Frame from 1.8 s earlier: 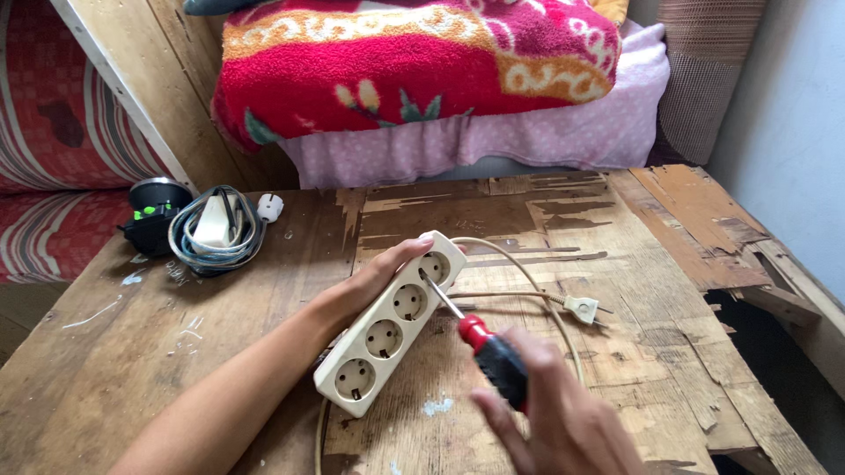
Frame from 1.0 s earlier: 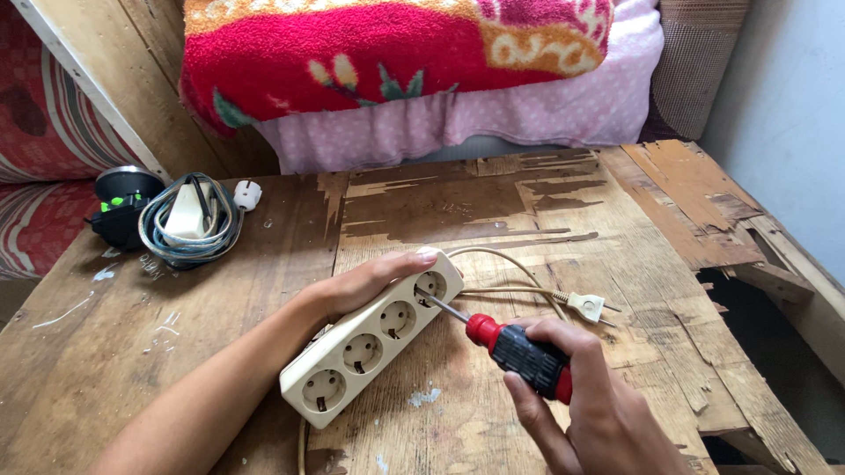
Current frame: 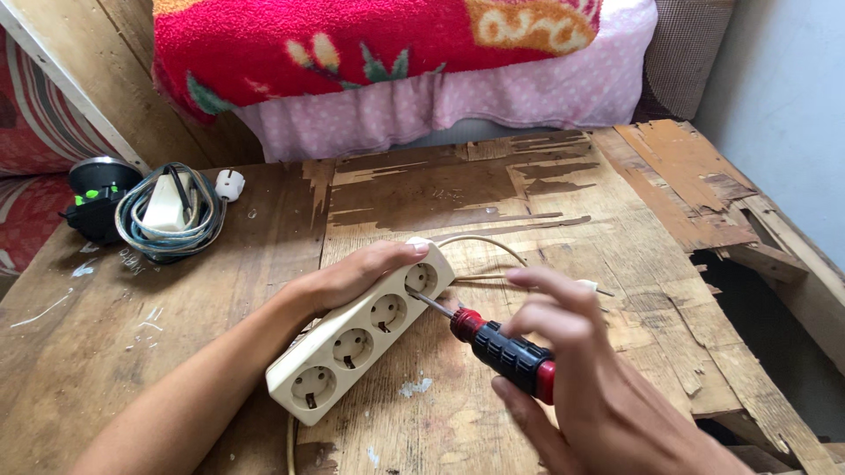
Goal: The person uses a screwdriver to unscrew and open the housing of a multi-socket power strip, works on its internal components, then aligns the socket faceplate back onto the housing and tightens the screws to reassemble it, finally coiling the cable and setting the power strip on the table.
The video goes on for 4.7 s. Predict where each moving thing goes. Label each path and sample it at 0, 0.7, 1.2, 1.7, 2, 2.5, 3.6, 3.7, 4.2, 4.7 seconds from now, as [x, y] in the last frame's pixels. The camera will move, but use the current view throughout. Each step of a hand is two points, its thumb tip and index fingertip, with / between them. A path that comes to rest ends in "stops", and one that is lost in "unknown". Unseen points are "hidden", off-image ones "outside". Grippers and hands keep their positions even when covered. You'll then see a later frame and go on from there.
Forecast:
cream four-socket power strip: [363, 330] [361, 331] [362, 332] [364, 329] [363, 328] [362, 327] [362, 330] [361, 328] [357, 300] [387, 298]
red and black screwdriver: [486, 338] [497, 320] [479, 317] [481, 316] [484, 328] [470, 328] [485, 332] [479, 333] [533, 327] [511, 339]
left hand: [417, 250]/[427, 257] [415, 249]/[428, 278] [416, 249]/[421, 270] [416, 246]/[422, 273] [418, 244]/[426, 268] [414, 245]/[422, 269] [413, 247]/[418, 266] [407, 246]/[419, 272] [388, 211]/[439, 240] [412, 210]/[454, 242]
right hand: [500, 378]/[528, 331] [512, 352]/[541, 310] [483, 352]/[527, 313] [491, 358]/[509, 321] [496, 366]/[506, 315] [476, 378]/[504, 316] [474, 343]/[518, 318] [477, 361]/[516, 336] [562, 323]/[561, 303] [520, 338]/[518, 307]

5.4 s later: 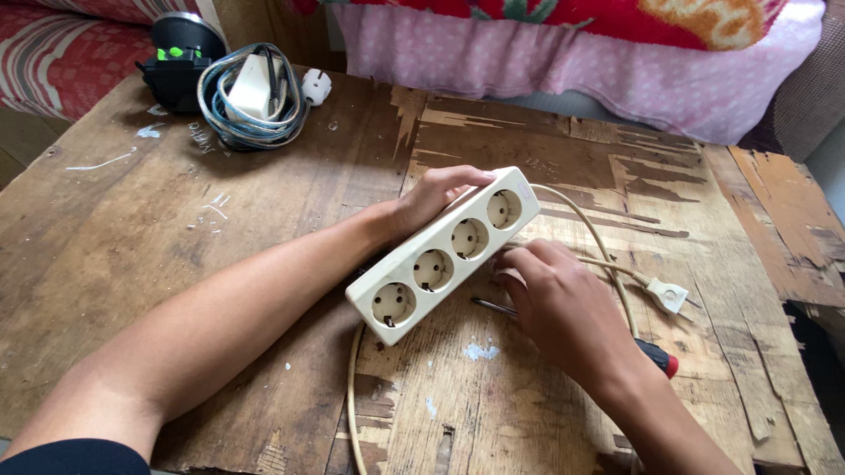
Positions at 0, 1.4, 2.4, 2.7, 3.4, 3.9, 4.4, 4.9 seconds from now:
cream four-socket power strip: [446, 255] [463, 258] [478, 254] [477, 252] [476, 254] [463, 257] [462, 273] [478, 282]
left hand: [488, 174]/[506, 215] [503, 171]/[517, 221] [516, 164]/[531, 208] [517, 162]/[533, 211] [514, 166]/[527, 212] [497, 180]/[514, 213] [482, 235]/[487, 216] [485, 278]/[510, 259]
right hand: [504, 279]/[503, 265] [445, 323]/[451, 305] [460, 324]/[471, 322] [452, 317]/[456, 301] [456, 330]/[456, 322] [473, 313]/[482, 297] [506, 272]/[493, 270] [515, 286]/[499, 267]

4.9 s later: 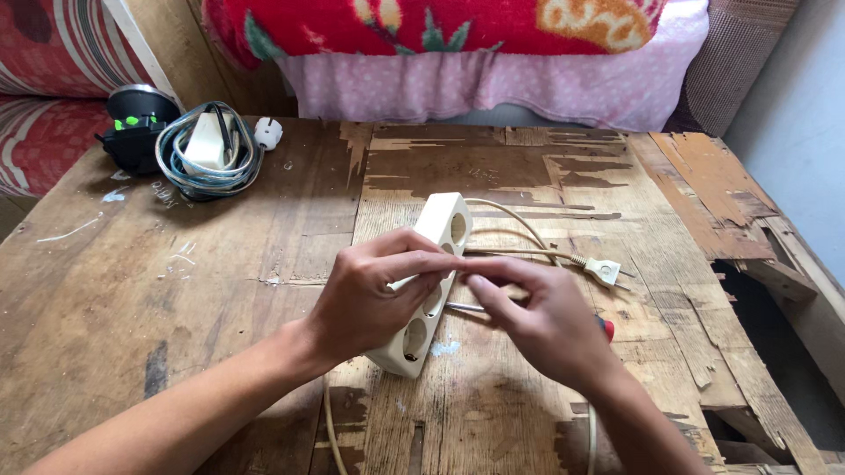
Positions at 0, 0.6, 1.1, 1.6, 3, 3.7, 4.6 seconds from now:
red and black screwdriver: [602, 329] [575, 329] [560, 343] [560, 345] [569, 341] [552, 339] [564, 345]
small metal screw: hidden hidden [430, 276] [428, 275] [428, 330] stops
left hand: [446, 283]/[464, 261] [422, 279]/[428, 264] [420, 282]/[427, 265] [418, 282]/[425, 266] [415, 270]/[429, 260] [426, 322]/[414, 326] [396, 226]/[403, 224]
right hand: [477, 287]/[462, 272] [560, 341]/[571, 308] [553, 359]/[564, 324] [553, 365]/[563, 326] [561, 360]/[573, 323] [546, 356]/[558, 317] [431, 301]/[433, 287]

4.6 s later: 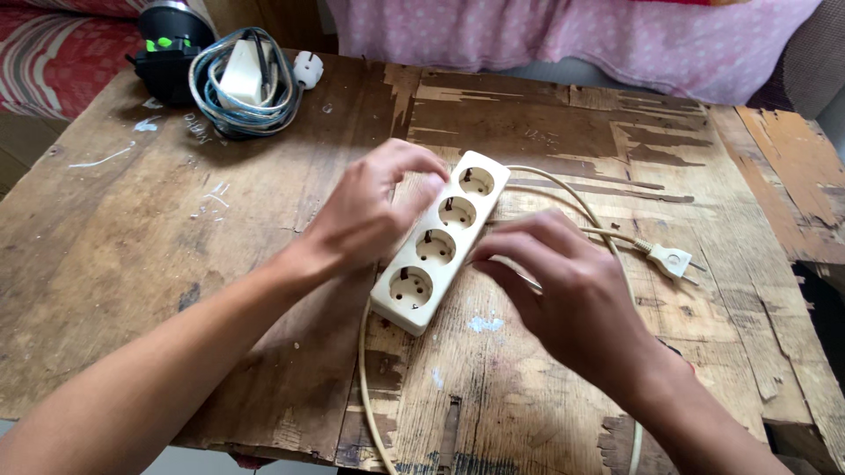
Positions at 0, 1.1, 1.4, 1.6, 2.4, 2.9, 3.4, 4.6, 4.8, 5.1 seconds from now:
cream four-socket power strip: [442, 237] [473, 247] [475, 247] [476, 247] [473, 250] [475, 251] [474, 254] stops
red and black screwdriver: [671, 352] [671, 352] [671, 352] [671, 352] [604, 325] [653, 367] [601, 368] [602, 335] [605, 345] [599, 339]
left hand: [438, 186]/[444, 185] [465, 225]/[463, 181] [471, 223]/[468, 184] [470, 223]/[465, 183] [468, 224]/[458, 186] [458, 229]/[447, 175] [461, 245]/[455, 186] [468, 246]/[460, 184] [470, 242]/[464, 180] [468, 244]/[460, 185]
right hand: [471, 271]/[474, 256] [466, 315]/[469, 298] [459, 314]/[464, 303] [458, 318]/[461, 307] [584, 332]/[604, 285] [645, 378]/[659, 330] [599, 397]/[602, 344] [611, 354]/[594, 314] [617, 369]/[603, 317] [667, 374]/[607, 316]

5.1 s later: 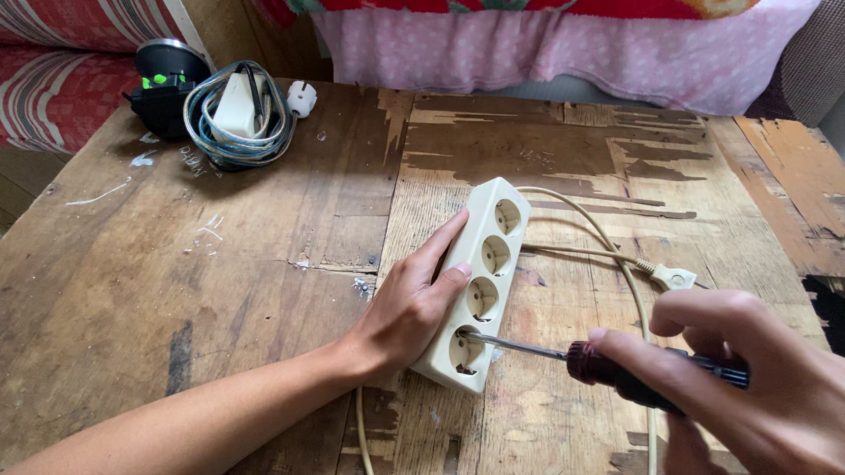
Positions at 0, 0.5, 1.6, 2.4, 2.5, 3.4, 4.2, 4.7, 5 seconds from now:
red and black screwdriver: [605, 365] [611, 346] [586, 342] [570, 343] [571, 335] [568, 341] [564, 329] [533, 325] [550, 320]
left hand: [466, 269]/[457, 207] [472, 267]/[461, 205] [472, 273]/[465, 221] [468, 269]/[472, 225] [471, 268]/[465, 219] [470, 265]/[474, 223] stops
right hand: [679, 399]/[612, 341] [680, 388]/[700, 343] [617, 369]/[631, 290] [610, 386]/[581, 322] [614, 359]/[615, 300] [590, 391]/[593, 317] [606, 384]/[587, 341] [578, 378]/[554, 364] [606, 362]/[582, 337]

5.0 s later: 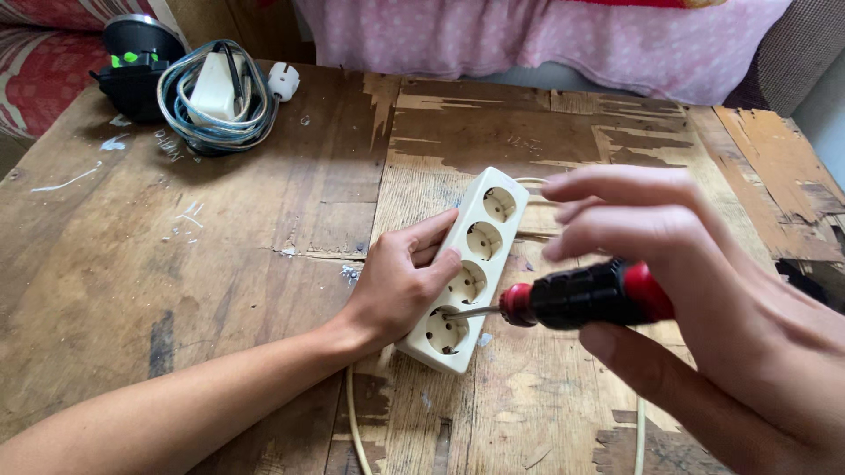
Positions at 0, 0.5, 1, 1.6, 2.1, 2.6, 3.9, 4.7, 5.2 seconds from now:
cream four-socket power strip: [469, 268] [470, 267] [470, 267] [467, 263] [440, 233] [452, 239] [432, 225] stops
red and black screwdriver: [541, 302] [547, 292] [544, 336] [545, 400] [487, 372] [474, 373] [537, 298] [516, 295] [527, 301]
left hand: [458, 251]/[465, 208] [458, 253]/[466, 208] [461, 252]/[443, 203] [451, 240]/[492, 195] [427, 198]/[465, 206] [439, 208]/[469, 197] [411, 196]/[443, 194] [410, 189]/[454, 204] [408, 196]/[446, 204]
right hand: [595, 343]/[572, 318] [579, 348]/[572, 288] [568, 381]/[578, 302] [579, 450]/[580, 399] [468, 423]/[509, 386] [464, 404]/[503, 389] [544, 334]/[580, 267] [524, 316]/[569, 266] [540, 348]/[569, 292]

